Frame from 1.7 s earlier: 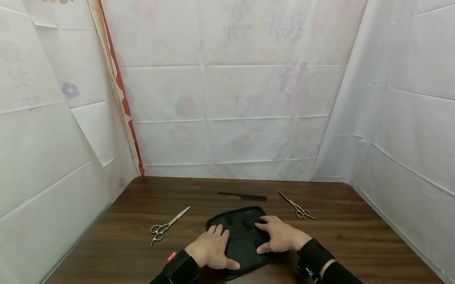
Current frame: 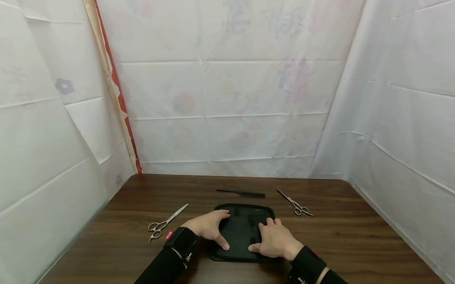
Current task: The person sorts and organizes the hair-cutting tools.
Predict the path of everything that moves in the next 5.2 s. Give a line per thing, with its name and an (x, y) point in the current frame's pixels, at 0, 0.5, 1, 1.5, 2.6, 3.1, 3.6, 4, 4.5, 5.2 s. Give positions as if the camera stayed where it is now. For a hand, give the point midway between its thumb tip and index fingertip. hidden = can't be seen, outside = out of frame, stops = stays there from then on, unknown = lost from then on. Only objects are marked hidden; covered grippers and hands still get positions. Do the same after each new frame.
right hand: (249, 239) (249, 238) (250, 238) (250, 238) (277, 201) (291, 202) (295, 209) (293, 214) stops

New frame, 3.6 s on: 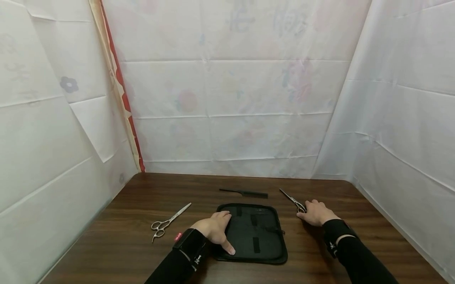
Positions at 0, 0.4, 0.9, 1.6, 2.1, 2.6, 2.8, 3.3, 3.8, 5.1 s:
silver thinning scissors: (297, 204) (298, 205) (297, 207) (296, 209) (294, 210) (294, 211) (293, 211) (292, 212) (288, 209) (267, 207)
right hand: (298, 209) (296, 215) (297, 215) (295, 217) (294, 218) (293, 220) (292, 220) (288, 217) (284, 216) (261, 215)

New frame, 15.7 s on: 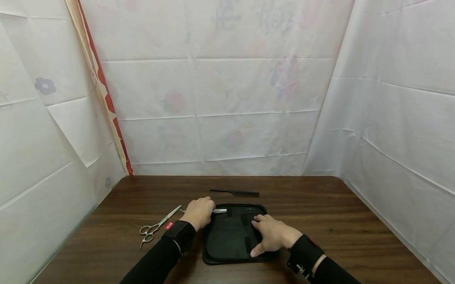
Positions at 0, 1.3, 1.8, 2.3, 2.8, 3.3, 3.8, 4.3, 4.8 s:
silver thinning scissors: (211, 211) (214, 211) (217, 211) (218, 211) (219, 210) (223, 211) (226, 210) (225, 210) (218, 211)
left hand: (205, 216) (208, 215) (211, 215) (212, 215) (213, 215) (216, 214) (218, 214) (217, 213) (209, 212)

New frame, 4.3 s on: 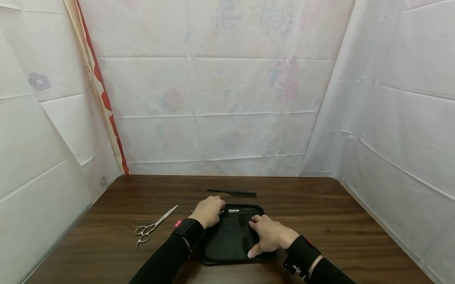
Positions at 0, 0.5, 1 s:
left hand: (215, 214) (207, 212) (202, 212)

